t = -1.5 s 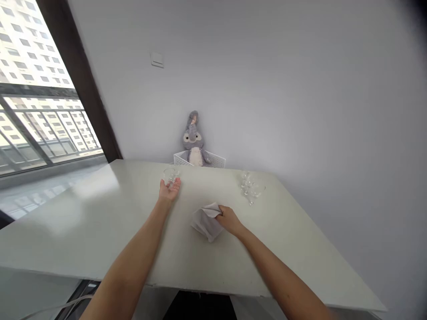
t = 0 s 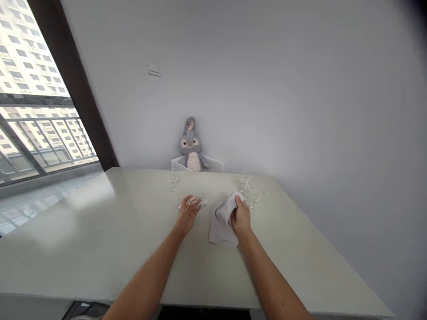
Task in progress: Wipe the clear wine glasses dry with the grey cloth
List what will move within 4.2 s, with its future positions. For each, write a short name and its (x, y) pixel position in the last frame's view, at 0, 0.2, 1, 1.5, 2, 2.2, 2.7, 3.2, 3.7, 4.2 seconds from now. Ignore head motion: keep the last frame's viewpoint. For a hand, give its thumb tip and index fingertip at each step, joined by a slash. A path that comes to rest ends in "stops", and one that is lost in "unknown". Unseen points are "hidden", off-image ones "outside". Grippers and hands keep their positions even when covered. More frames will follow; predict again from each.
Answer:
grey cloth: (224, 221) (212, 224) (206, 217) (202, 222) (203, 224) (207, 220) (216, 213) (210, 207) (223, 210) (213, 211)
clear wine glass: (195, 202) (197, 204) (203, 206) (203, 209) (204, 209) (207, 208) (211, 211) (208, 213) (220, 210) (213, 200)
left hand: (194, 203)/(191, 198) (198, 205)/(195, 199) (202, 209)/(204, 197) (202, 207)/(205, 199) (201, 206)/(204, 199) (198, 204)/(199, 200) (201, 214)/(201, 211) (199, 217)/(200, 221) (212, 217)/(210, 211) (210, 219)/(212, 205)
right hand: (235, 197)/(235, 201) (226, 200)/(218, 203) (208, 219)/(204, 216) (205, 220)/(202, 217) (204, 222)/(200, 217) (211, 221)/(206, 218) (223, 216)/(215, 215) (204, 218)/(201, 210) (230, 200)/(225, 203) (210, 209)/(206, 206)

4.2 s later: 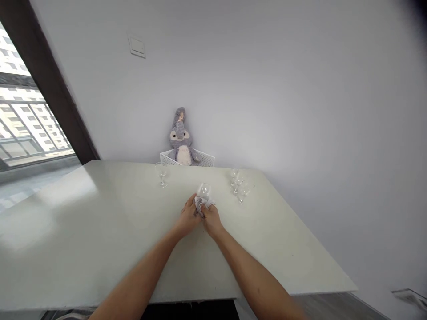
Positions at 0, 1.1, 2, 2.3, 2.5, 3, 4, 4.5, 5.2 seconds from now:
grey cloth: (204, 205) (189, 223) (196, 228) (196, 228) (196, 228) (188, 223) (200, 208) (202, 217) (202, 218)
clear wine glass: (204, 195) (164, 195) (249, 203) stops
clear wine glass: (162, 175) (162, 175) (162, 175) (162, 175) (162, 175) (172, 182) (193, 196) (201, 199) (198, 206)
left hand: (200, 213)/(202, 200) (168, 190)/(162, 187) (199, 206)/(200, 198) (196, 204)/(198, 198) (175, 195)/(178, 193) unknown
right hand: (200, 204)/(197, 200) (188, 231)/(192, 224) (243, 212)/(243, 215) (247, 210)/(248, 212) (242, 213)/(244, 218) (187, 236)/(188, 227) (207, 200)/(202, 194) (206, 207)/(203, 204) (198, 216)/(197, 212)

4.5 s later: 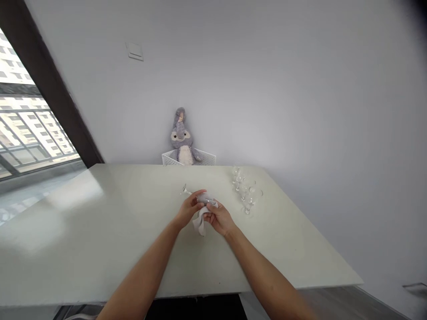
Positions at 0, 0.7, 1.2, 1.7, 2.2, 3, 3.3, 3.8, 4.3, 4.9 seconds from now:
grey cloth: (203, 214) (204, 216) (204, 219) (210, 212) (220, 195) (213, 202) (213, 206) (199, 225) (204, 202) (205, 212)
clear wine glass: (202, 197) (200, 204) (206, 202) (207, 201) (194, 192) (211, 197) (214, 195) (196, 202) (192, 200) (184, 194)
left hand: (203, 203)/(204, 191) (197, 196)/(203, 196) (202, 199)/(204, 193) (198, 201)/(199, 192) (186, 198)/(186, 195) (204, 203)/(203, 191) (207, 206)/(207, 192) (191, 204)/(203, 197) (195, 194)/(195, 194) (181, 188)/(183, 190)
right hand: (207, 204)/(204, 202) (200, 214)/(199, 210) (205, 206)/(203, 206) (209, 206)/(208, 206) (220, 200)/(217, 196) (219, 194)/(213, 196) (209, 203)/(207, 201) (202, 220)/(196, 221) (205, 210)/(201, 206) (205, 217)/(203, 205)

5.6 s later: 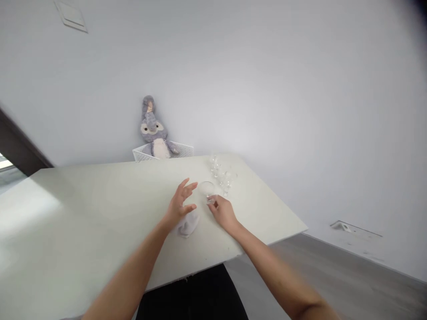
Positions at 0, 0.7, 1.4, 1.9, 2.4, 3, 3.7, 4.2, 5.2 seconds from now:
grey cloth: (189, 223) (184, 222) (182, 221) (194, 219) (181, 180) (94, 253) (235, 231) (267, 224) (170, 208)
clear wine glass: (207, 192) (235, 195) (235, 195) (235, 195) (235, 195) (235, 195) (235, 195) (236, 191) (169, 191)
left hand: (195, 203)/(189, 181) (176, 210)/(168, 203) (162, 198)/(162, 189) (167, 212)/(166, 203) (146, 257)/(150, 257) (142, 269)/(147, 269) (198, 212)/(201, 210) (223, 188)/(231, 193) (169, 192)/(167, 184)
right hand: (210, 203)/(208, 200) (238, 210)/(237, 206) (199, 218)/(195, 207) (198, 223)/(197, 209) (174, 182)/(183, 174) (79, 275)/(74, 254) (237, 236)/(230, 228) (263, 221)/(258, 214) (172, 204)/(168, 195)

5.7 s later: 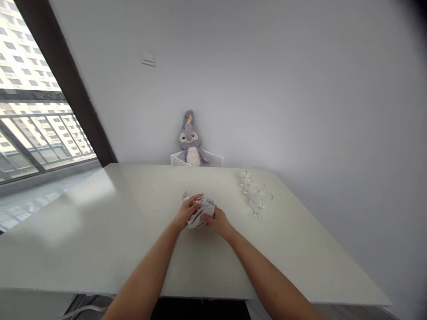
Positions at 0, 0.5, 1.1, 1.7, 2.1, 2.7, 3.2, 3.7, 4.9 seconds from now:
grey cloth: (202, 213) (204, 221) (203, 215) (207, 210) (211, 212) (209, 196) (217, 198) (191, 212) (186, 230)
clear wine glass: (200, 204) (201, 206) (202, 208) (208, 203) (211, 205) (210, 199) (216, 201) hidden (141, 194)
left hand: (201, 203)/(204, 197) (204, 206)/(206, 198) (199, 199)/(204, 197) (198, 202)/(199, 197) (202, 208)/(204, 205) (209, 214)/(207, 222) (212, 211)/(213, 217) unknown
right hand: (203, 215)/(202, 212) (210, 206)/(202, 212) (199, 217)/(199, 216) (207, 209)/(207, 212) (211, 210)/(210, 209) (207, 209)/(205, 200) (230, 194)/(220, 198) (198, 219)/(197, 216) (250, 209)/(252, 194)

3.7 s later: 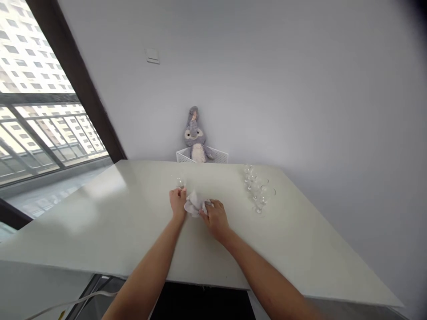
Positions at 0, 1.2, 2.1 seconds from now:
grey cloth: (195, 205) (191, 222) (197, 232)
clear wine glass: (264, 198) (262, 197) (180, 180)
right hand: (200, 212)/(200, 209) (253, 204)/(255, 189) (178, 189)/(181, 180)

